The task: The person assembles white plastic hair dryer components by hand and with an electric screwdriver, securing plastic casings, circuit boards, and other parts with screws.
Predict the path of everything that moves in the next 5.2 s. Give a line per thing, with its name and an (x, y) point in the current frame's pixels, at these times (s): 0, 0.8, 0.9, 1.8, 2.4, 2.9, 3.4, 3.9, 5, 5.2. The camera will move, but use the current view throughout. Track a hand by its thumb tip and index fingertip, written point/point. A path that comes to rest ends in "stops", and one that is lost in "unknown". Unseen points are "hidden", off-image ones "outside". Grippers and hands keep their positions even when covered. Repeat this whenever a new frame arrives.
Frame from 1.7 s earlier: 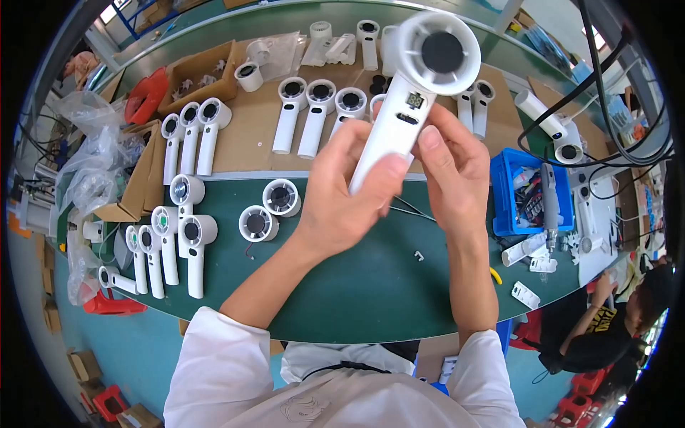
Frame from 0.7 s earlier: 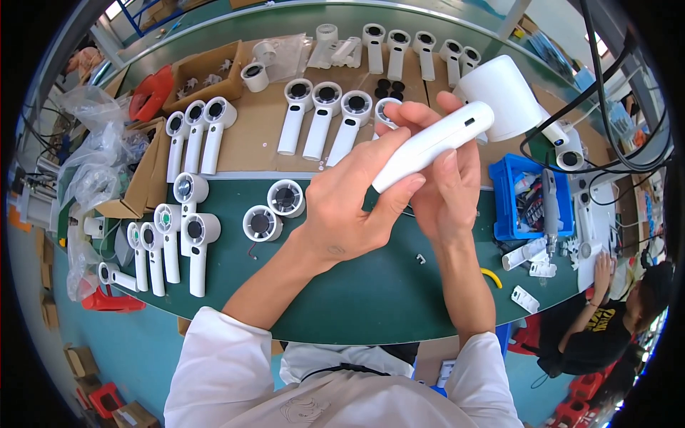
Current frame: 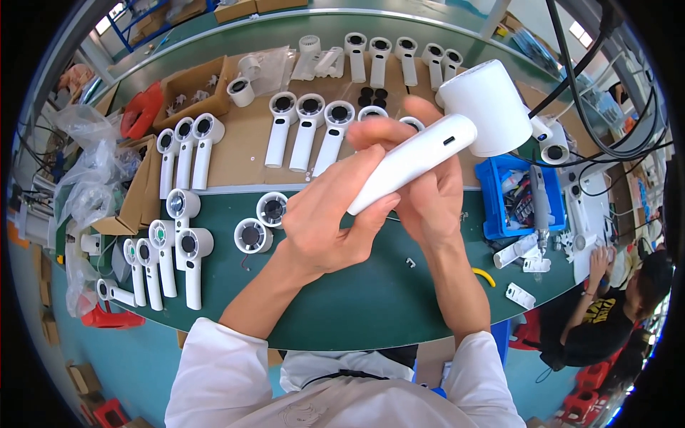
white handheld hair dryer: (444, 139) (425, 124) (426, 123) (338, 241) (353, 253) (354, 263) (357, 283) (361, 279) (364, 277) (361, 287)
gray electric screwdriver: (541, 201) (541, 201) (541, 201) (552, 235) (519, 202) (506, 203) (500, 249) (498, 254) (518, 272) (512, 293)
left hand: (387, 194)/(372, 153) (380, 184)/(360, 146) (378, 181)/(359, 143) (360, 183)/(375, 171) (385, 259)/(378, 252) (387, 264)/(376, 258) (387, 266)/(388, 260) (386, 264)/(385, 262) (400, 289)/(386, 266) (397, 306)/(382, 279)
right hand: (424, 193)/(404, 100) (424, 168)/(388, 103) (419, 164)/(387, 106) (540, 228)/(541, 215) (564, 214)/(505, 161) (535, 209)/(491, 174) (559, 232)/(541, 232) (559, 244)/(536, 237) (581, 273)/(559, 268) (563, 306)/(561, 294)

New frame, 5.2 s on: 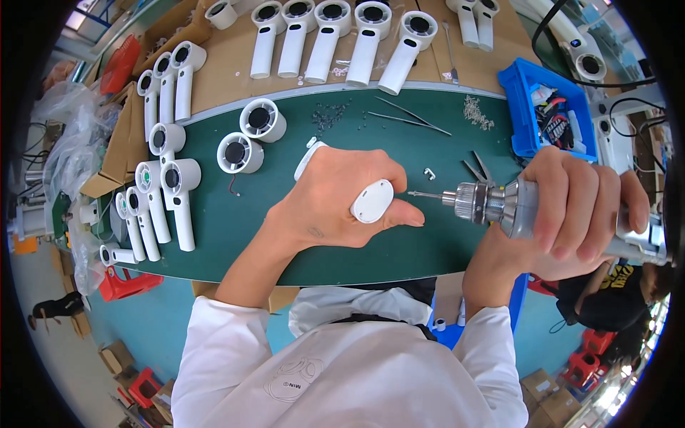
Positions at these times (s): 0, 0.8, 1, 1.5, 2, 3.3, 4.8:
white handheld hair dryer: (369, 200) (383, 204) (387, 205) (384, 200) (373, 189) (381, 170) (347, 185)
gray electric screwdriver: (567, 216) (550, 245) (550, 244) (544, 237) (579, 204) (577, 183) (569, 137)
left hand: (416, 227)/(396, 189) (395, 208)/(397, 190) (397, 209)/(398, 189) (396, 203)/(392, 185) (412, 212)/(403, 171) (412, 216)/(386, 146) (311, 91)/(370, 111)
right hand: (631, 245)/(633, 226) (613, 282)/(575, 276) (617, 273)/(574, 267) (611, 256)/(565, 266) (639, 233)/(635, 192) (635, 230)/(630, 151) (561, 104)/(550, 104)

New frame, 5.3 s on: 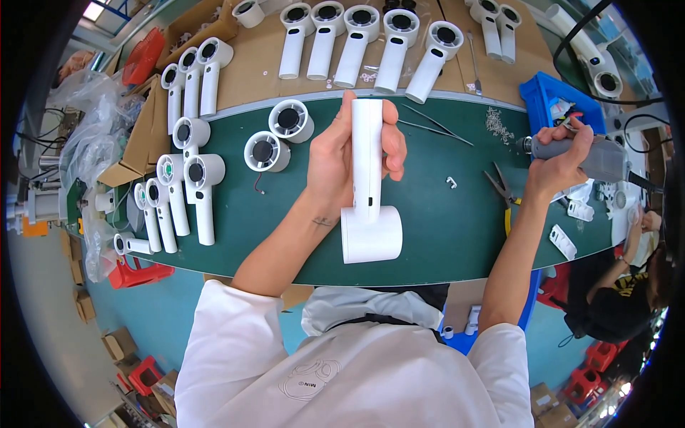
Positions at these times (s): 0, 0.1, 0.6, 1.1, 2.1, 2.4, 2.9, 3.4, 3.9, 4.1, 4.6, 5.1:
white handheld hair dryer: (368, 188) (367, 188) (371, 188) (385, 193) (425, 130) (431, 110) (461, 196) (427, 309) (455, 291) (473, 284) (373, 307) (398, 250)
gray electric screwdriver: (583, 154) (584, 155) (581, 157) (567, 158) (598, 183) (606, 186) (572, 103) (590, 131) stops
left hand: (338, 93)/(392, 113) (336, 92)/(390, 112) (340, 93)/(392, 112) (388, 119)/(424, 139) (498, 149)/(490, 140) (498, 128)/(492, 119) (524, 158)/(492, 149) (420, 342)/(402, 293) (430, 313)/(433, 287) (419, 295)/(422, 281) (340, 208)/(319, 196) (418, 300)/(419, 292)
right hand: (585, 127)/(572, 120) (587, 129)/(572, 120) (597, 141)/(574, 122) (603, 157)/(579, 134) (627, 177)/(612, 157) (622, 185)/(610, 164) (570, 113)/(575, 111) (562, 168)/(565, 161) (467, 304)/(460, 287) (463, 301)/(462, 283) (385, 317)/(359, 295) (407, 272)/(385, 228)

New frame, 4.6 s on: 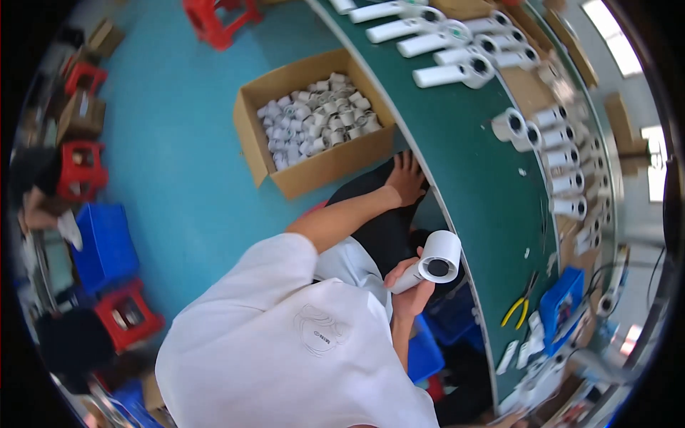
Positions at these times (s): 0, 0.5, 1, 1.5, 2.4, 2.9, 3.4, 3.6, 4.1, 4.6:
white handheld hair dryer: (427, 264) (515, 249) (571, 237) (560, 222) (560, 214) (558, 213) (553, 221) (547, 236) (560, 227) (545, 228)
left hand: (423, 190)/(424, 167) (435, 295)/(432, 292) (556, 223)/(556, 217) (548, 227)/(542, 234) (551, 220)/(541, 226) (538, 228)/(540, 219) (538, 221)/(543, 212) (537, 225)/(540, 219) (545, 224)/(540, 235) (537, 239)/(539, 232)
right hand: (433, 279)/(422, 246) (517, 262)/(512, 233) (572, 249)/(569, 228) (563, 233)/(558, 215) (556, 229)/(555, 214) (551, 221)/(555, 209) (528, 281)/(540, 280) (507, 309)/(520, 304) (515, 286)/(524, 284) (514, 228)/(520, 224)

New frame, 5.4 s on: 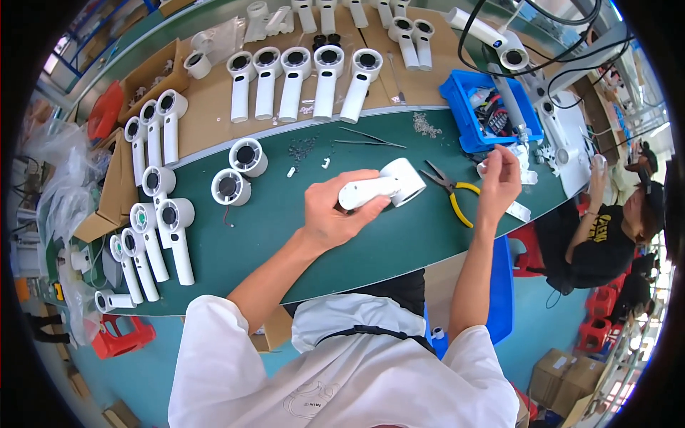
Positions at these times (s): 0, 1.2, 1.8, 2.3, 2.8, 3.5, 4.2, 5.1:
white handheld hair dryer: (383, 187) (385, 165) (361, 156) (340, 144) (346, 136) (353, 140) (339, 142) (334, 135)
left hand: (382, 201)/(373, 175) (369, 190)/(365, 194) (347, 168)/(351, 167) (324, 149)/(330, 154) (328, 145)/(330, 157) (348, 150)/(342, 163) (333, 150)/(331, 166) (329, 146)/(328, 158)
right hand: (495, 152)/(494, 147) (402, 176)/(425, 130) (371, 169)/(404, 120) (348, 158)/(392, 104) (347, 153)/(393, 103) (571, 223)/(569, 213) (478, 195)/(476, 191) (482, 189)/(479, 191)

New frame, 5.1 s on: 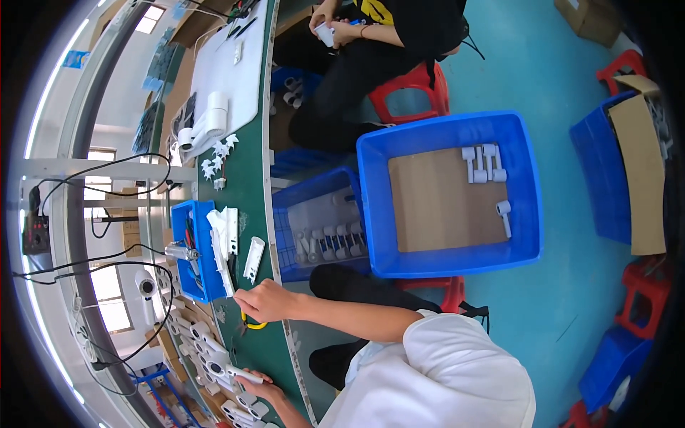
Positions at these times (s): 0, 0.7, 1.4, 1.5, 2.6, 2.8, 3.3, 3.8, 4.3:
white handheld hair dryer: (230, 371) (235, 370) (241, 366) (241, 360) (230, 349) (231, 362) (233, 370) (227, 383) (226, 381)
left hand: (233, 379)/(246, 370) (240, 377)/(251, 368) (248, 372)/(253, 363) (250, 367)/(255, 360) (232, 348)/(234, 342) (242, 359)/(255, 354) (248, 376)/(249, 366) (236, 387)/(243, 374) (234, 387)/(245, 375)
right hand: (241, 302)/(244, 302) (247, 299)/(245, 296) (255, 280)/(255, 279) (255, 274)/(256, 272) (252, 215)/(245, 209) (252, 259)/(254, 252) (247, 348)/(252, 344) (235, 386)/(238, 382) (234, 385)/(244, 384)

